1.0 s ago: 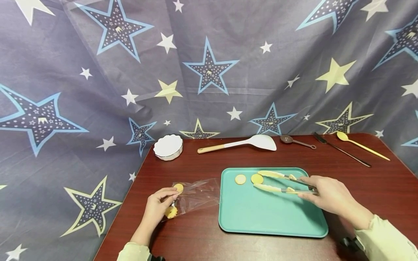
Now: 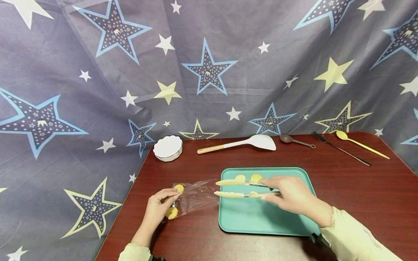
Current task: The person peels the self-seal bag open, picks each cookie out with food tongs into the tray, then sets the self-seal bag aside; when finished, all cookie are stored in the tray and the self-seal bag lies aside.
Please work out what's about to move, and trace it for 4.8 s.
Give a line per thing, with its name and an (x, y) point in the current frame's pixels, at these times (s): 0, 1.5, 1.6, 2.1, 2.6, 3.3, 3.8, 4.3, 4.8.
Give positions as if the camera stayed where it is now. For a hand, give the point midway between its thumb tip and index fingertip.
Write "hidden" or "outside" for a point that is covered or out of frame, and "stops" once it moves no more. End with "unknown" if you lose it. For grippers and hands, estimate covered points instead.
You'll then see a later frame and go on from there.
yellow-tipped food tongs: (251, 189) (205, 200) (204, 200) (202, 202) (200, 203) (202, 202) (201, 203) (200, 204) (205, 203)
right hand: (255, 190) (209, 199) (208, 199) (205, 201) (203, 204) (207, 201) (203, 202) (204, 204) (209, 201)

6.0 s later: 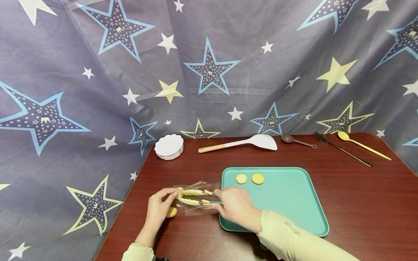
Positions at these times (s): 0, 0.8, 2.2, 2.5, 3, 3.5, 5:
yellow-tipped food tongs: (205, 197) (200, 199) (227, 198) (236, 197) (262, 194) (273, 196) (261, 195)
round yellow cookie: (180, 191) (180, 191) (199, 195) (206, 193) (228, 186) (241, 187) (243, 193)
right hand: (210, 200) (206, 202) (231, 199) (240, 199) (267, 199) (277, 200) (265, 199)

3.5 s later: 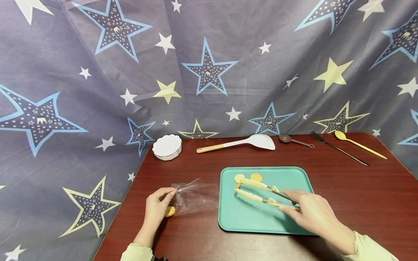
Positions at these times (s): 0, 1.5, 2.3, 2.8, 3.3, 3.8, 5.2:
yellow-tipped food tongs: (271, 195) (259, 195) (227, 197) (215, 197) (206, 199) (200, 201) (198, 202)
right hand: (275, 199) (263, 198) (232, 198) (219, 197) (210, 198) (204, 201) (201, 203)

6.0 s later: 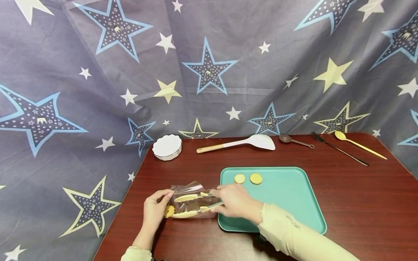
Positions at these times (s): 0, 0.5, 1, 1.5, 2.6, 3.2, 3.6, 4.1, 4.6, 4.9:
yellow-tipped food tongs: (203, 202) (197, 204) (204, 202) (208, 201) (210, 201) (218, 198) (213, 202) (214, 202) (209, 203) (206, 202)
flower-shaped yellow cookie: (169, 211) (170, 210) (172, 209) (175, 211) (179, 210) (185, 208) (181, 210) stops
right hand: (206, 201) (200, 202) (207, 202) (211, 201) (212, 201) (221, 199) (216, 200) (217, 200) (212, 201) (209, 202)

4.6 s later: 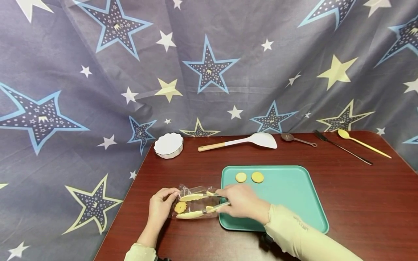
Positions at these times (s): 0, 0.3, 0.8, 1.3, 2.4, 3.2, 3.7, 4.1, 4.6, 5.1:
yellow-tipped food tongs: (209, 202) (206, 201) (214, 199) (235, 195) (279, 183) (311, 185) (315, 185) (318, 185) (335, 183) (354, 187)
clear self-seal bag: (194, 202) (193, 203) (192, 200) (191, 199) stops
flower-shaped yellow cookie: (180, 207) (180, 206) (185, 204) (203, 197) (242, 177) (276, 178) stops
left hand: (175, 191) (175, 191) (174, 191) (176, 190) (175, 189) (174, 189) (174, 188) (179, 190) (185, 199) (186, 198)
right hand: (212, 200) (210, 201) (217, 199) (237, 195) (282, 185) (313, 188) (319, 189) (321, 187) (337, 188) (352, 199)

